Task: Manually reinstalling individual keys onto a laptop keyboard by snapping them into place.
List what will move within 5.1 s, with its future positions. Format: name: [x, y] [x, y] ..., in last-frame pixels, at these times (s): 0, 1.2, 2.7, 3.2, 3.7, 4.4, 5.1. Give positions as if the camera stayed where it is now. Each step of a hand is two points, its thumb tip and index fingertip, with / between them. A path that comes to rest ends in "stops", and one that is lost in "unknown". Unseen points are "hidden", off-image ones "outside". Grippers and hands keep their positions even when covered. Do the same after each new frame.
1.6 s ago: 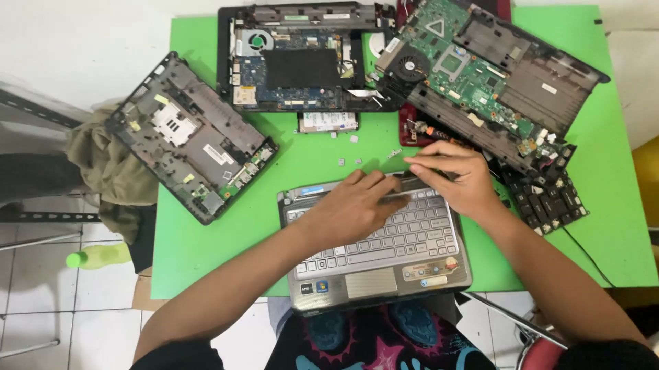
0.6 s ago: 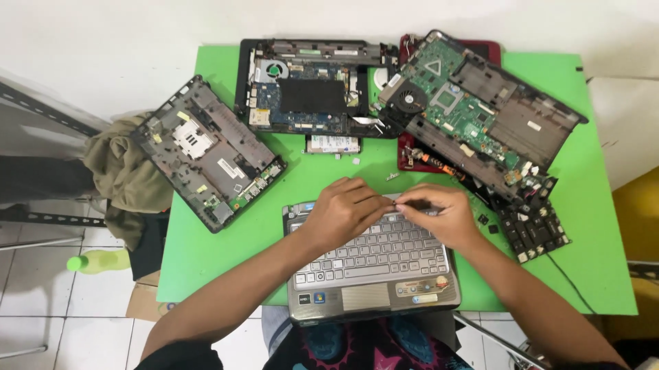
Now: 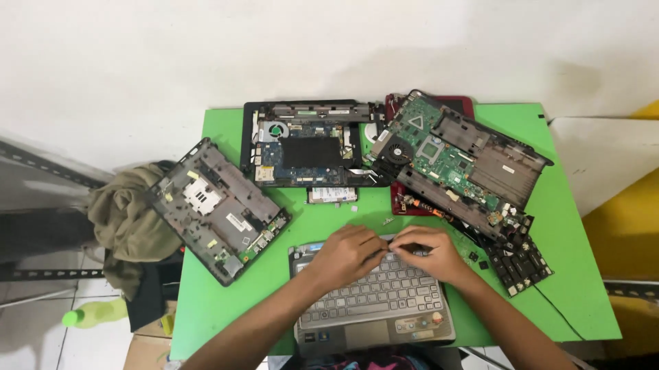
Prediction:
left hand: [387, 252]/[383, 252] [383, 246]/[385, 241] [379, 253]/[364, 259] [342, 243]/[342, 239] [368, 248]/[374, 242] [386, 258]/[407, 248] [366, 228]/[374, 208]
right hand: [392, 251]/[390, 248] [390, 245]/[390, 240] [411, 239]/[407, 238] [433, 254]/[432, 248] [411, 249]/[412, 255] [403, 260]/[404, 262] [404, 225]/[404, 219]

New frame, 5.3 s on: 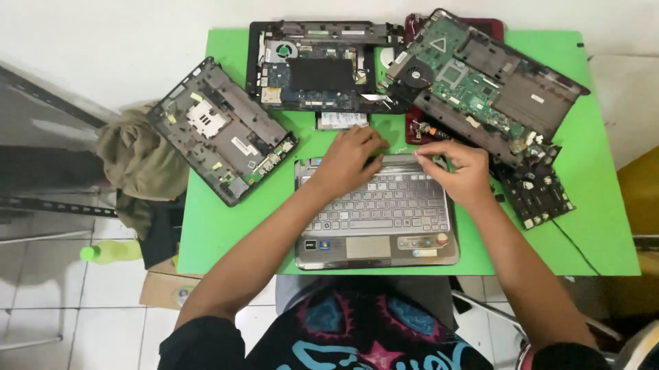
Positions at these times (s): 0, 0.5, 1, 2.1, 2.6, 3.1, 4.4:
left hand: [382, 160]/[387, 150] [380, 161]/[386, 156] [375, 182]/[387, 159] [373, 186]/[382, 162] [374, 185]/[383, 161] [354, 152]/[355, 141] [354, 153]/[358, 151]
right hand: [419, 159]/[419, 153] [400, 179]/[402, 177] [401, 178]/[400, 175] [399, 186]/[400, 184] [395, 182]/[404, 186] [428, 159]/[423, 172] [384, 145]/[382, 141]

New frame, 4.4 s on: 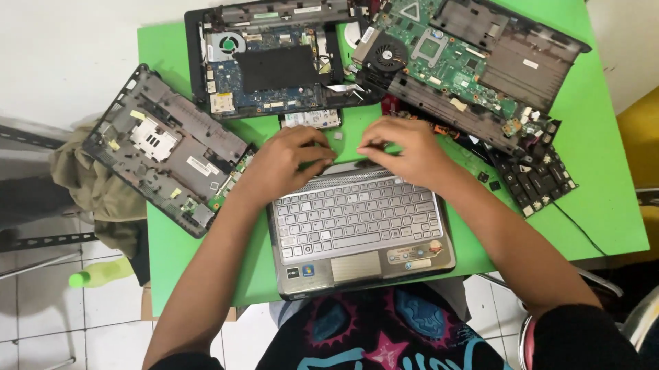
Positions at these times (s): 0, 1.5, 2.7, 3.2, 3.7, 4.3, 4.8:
small silver keycap: hidden hidden hidden hidden hidden [386, 177] [393, 189]
left hand: [329, 163]/[334, 160] [331, 159]/[331, 153] [332, 158]/[332, 153] [332, 159]/[331, 153] [329, 162]/[331, 161] [380, 187]/[383, 178] [391, 196]/[393, 176]
right hand: [362, 151]/[358, 148] [403, 185]/[401, 183] [402, 193]/[400, 189] [403, 193]/[404, 192] [409, 179]/[403, 179] [398, 185]/[397, 173] [401, 187]/[402, 174]

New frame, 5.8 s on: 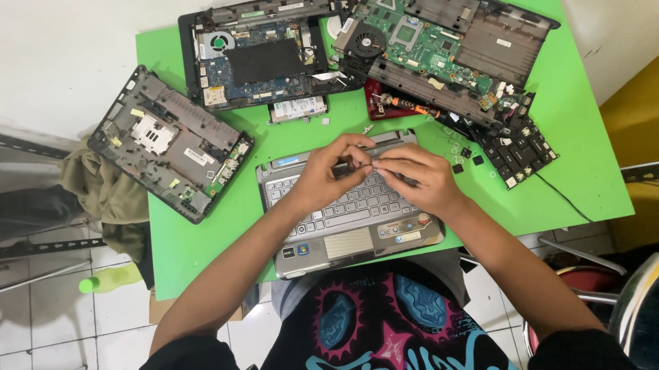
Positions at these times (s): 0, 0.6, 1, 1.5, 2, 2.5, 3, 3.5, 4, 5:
small silver keycap: [373, 164] [400, 154] [398, 151] [390, 156] stops
right hand: [379, 166]/[375, 166] [406, 156]/[402, 154] [403, 155]/[398, 152] [398, 170]/[392, 165] [396, 170]/[389, 166] [392, 170]/[389, 168] [407, 160]/[392, 155] [399, 167]/[391, 165] [392, 165]/[388, 168] [397, 163]/[394, 164]

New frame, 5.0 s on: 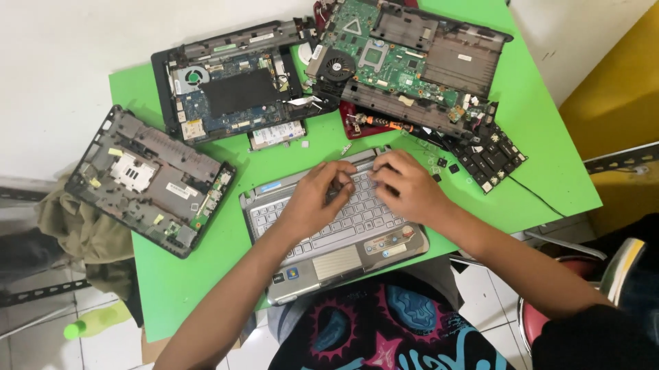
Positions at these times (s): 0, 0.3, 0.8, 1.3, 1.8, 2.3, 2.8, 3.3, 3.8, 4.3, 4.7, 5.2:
small silver keycap: hidden hidden hidden hidden hidden hidden hidden [362, 173] [337, 159] [257, 230] [251, 240] [256, 244]
left hand: [352, 188]/[356, 170] [349, 187]/[354, 170] [348, 188]/[354, 172] [349, 188]/[355, 171] [351, 188]/[357, 173] [351, 187]/[356, 173] [359, 180]/[364, 168] [359, 173]/[367, 167] [337, 169]/[330, 158] [246, 162]/[249, 159] [249, 163]/[254, 158] [259, 165]/[258, 163]
right hand: [378, 178]/[376, 179] [382, 169]/[378, 169] [378, 176]/[375, 175] [378, 173]/[373, 173] [381, 183]/[379, 180] [373, 176]/[374, 168] [382, 166]/[382, 159] [369, 178]/[370, 156] [339, 159]/[337, 153] [264, 234]/[252, 229] [257, 242]/[250, 239] [257, 242]/[259, 242]

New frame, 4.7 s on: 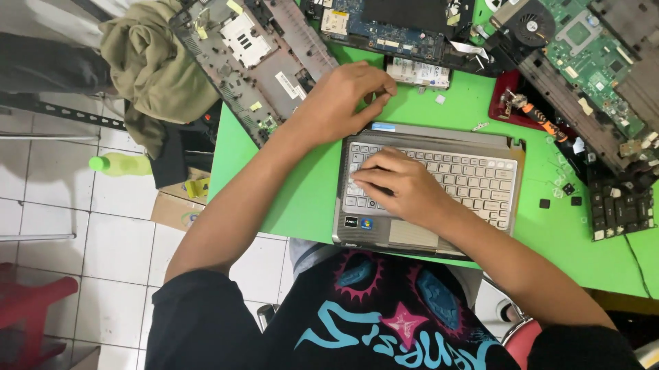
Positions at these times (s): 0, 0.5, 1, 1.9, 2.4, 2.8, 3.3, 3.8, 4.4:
small silver keycap: [351, 179] [353, 184] [412, 177] [516, 165] [512, 164] [504, 165] [512, 164] [512, 165] [517, 165]
left hand: [388, 96]/[394, 93] [393, 103]/[393, 100] [395, 111]/[398, 108] [394, 103]/[402, 98] stops
right hand: [356, 183]/[351, 176] [356, 184]/[355, 184] [419, 173]/[418, 171] [520, 182]/[515, 177] [520, 184]/[514, 175] [513, 186]/[504, 176] [514, 181]/[507, 170] [517, 168]/[513, 161] [519, 175]/[520, 167]

